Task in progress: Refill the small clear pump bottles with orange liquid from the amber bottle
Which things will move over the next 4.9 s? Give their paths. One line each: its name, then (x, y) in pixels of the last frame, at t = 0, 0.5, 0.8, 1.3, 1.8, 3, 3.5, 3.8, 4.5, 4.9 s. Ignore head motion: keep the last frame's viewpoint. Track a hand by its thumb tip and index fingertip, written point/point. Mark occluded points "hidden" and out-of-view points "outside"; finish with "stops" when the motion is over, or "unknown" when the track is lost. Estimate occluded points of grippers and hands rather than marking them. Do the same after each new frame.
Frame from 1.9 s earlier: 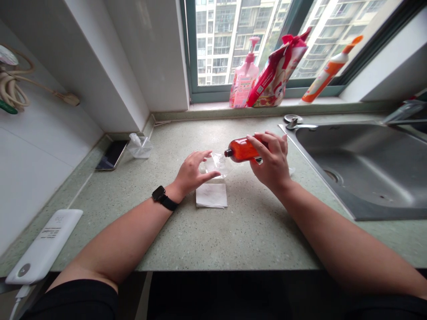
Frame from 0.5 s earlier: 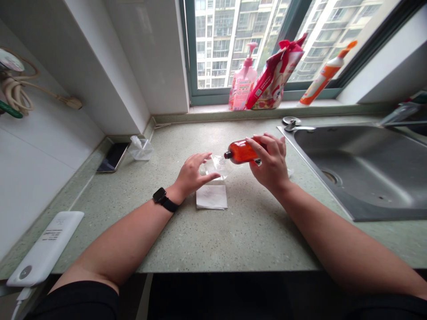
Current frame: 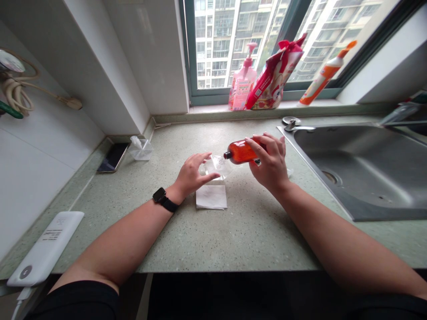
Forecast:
right hand: (254, 158)/(244, 138) (254, 157)/(245, 138) (254, 157)/(245, 138) (254, 156)/(246, 138) (254, 156)/(245, 138) (254, 157)/(244, 137) (253, 157)/(244, 138) (252, 158)/(243, 138) (248, 160)/(243, 139) (241, 161)/(250, 139)

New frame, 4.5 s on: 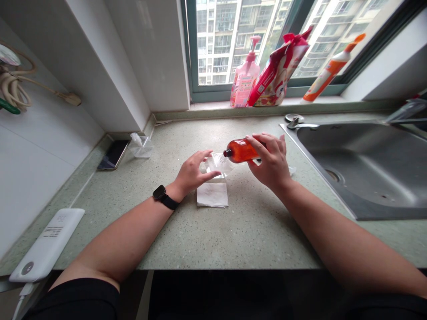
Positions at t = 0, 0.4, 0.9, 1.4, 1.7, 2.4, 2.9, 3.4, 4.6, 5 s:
amber bottle: (244, 150) (246, 145) (252, 142) (241, 147) stops
small clear square bottle: (216, 165) (216, 165) (217, 164) (218, 164) (218, 165) (208, 154) (210, 157) (215, 165) (215, 164) (215, 159)
folded white tissue: (212, 195) (212, 195) (212, 195) (212, 195) (212, 195) (213, 195) (234, 158) (231, 158) (228, 158) (227, 161)
left hand: (221, 174)/(215, 153) (220, 175)/(214, 153) (220, 173)/(215, 152) (219, 174)/(215, 154) (218, 175)/(213, 155) (213, 163)/(201, 146) (215, 168)/(206, 148) (221, 176)/(216, 154) (222, 176)/(215, 154) (219, 171)/(211, 149)
right hand: (250, 158)/(245, 136) (243, 159)/(252, 136) (242, 155)/(254, 140) (237, 158)/(243, 142) (248, 152)/(256, 136) (221, 190)/(220, 189) (241, 163)/(241, 152) (243, 167)/(233, 155) (237, 170)/(223, 160) (238, 171)/(224, 164)

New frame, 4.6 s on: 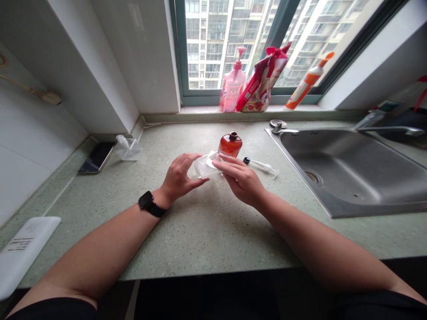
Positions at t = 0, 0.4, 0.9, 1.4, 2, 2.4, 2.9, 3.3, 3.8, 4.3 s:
white pump head with tube: (266, 168) (266, 168) (266, 168) (266, 168) (266, 168) (266, 168) (267, 164) (274, 118) (246, 142) (239, 150)
folded white tissue: (214, 161) (214, 164) (211, 163) (215, 161) (217, 190) stops
left hand: (209, 179)/(203, 157) (207, 174)/(199, 152) (211, 182)/(207, 160) (209, 178)/(202, 156) (205, 172)/(195, 152) (206, 174)/(196, 153) (207, 176)/(199, 155) (208, 179)/(201, 157) (209, 180)/(203, 158) (210, 181)/(204, 159)
right hand: (224, 172)/(210, 163) (225, 173)/(211, 166) (222, 175)/(208, 167) (225, 172)/(212, 166) (219, 182)/(213, 179) (258, 150)/(260, 150) (266, 171)/(266, 170) (267, 140)/(266, 132) (239, 162)/(238, 154) (236, 167)/(238, 157)

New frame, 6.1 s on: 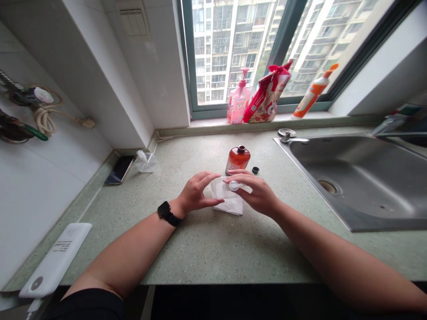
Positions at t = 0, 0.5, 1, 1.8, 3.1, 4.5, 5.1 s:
white pump head with tube: (234, 186) (230, 182) (230, 180) (230, 179) (232, 176) (230, 184) (231, 182)
right hand: (231, 189)/(225, 184) (231, 188)/(225, 182) (229, 192)/(224, 181) (228, 191)/(225, 175) (239, 184)/(234, 167) (229, 194)/(226, 175) (228, 191)/(232, 181)

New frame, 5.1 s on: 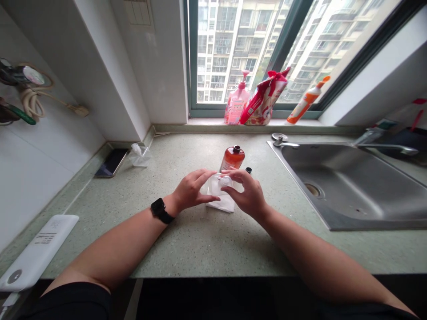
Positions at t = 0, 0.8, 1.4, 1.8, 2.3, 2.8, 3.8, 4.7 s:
small clear square bottle: (217, 187) (285, 154) (268, 160) (268, 160) (266, 158) stops
white pump head with tube: (225, 180) (302, 137) (280, 147) (279, 149) (275, 150) (273, 147) stops
small clear square bottle: (140, 156) (140, 156) (140, 156) (140, 156) (140, 156) (140, 156) (140, 156) (202, 178)
left hand: (220, 202)/(218, 173) (211, 186)/(215, 172) (212, 187)/(217, 177) (211, 186)/(216, 173) (211, 186)/(217, 174) (211, 187)/(217, 175) (150, 161)/(130, 151) (200, 187)/(202, 171)
right hand: (221, 188)/(226, 178) (286, 146)/(301, 140) (270, 150)/(276, 149) (268, 156)/(281, 150) (263, 160)/(275, 152) (278, 154)/(293, 140) (226, 190)/(221, 192) (223, 177)/(219, 175)

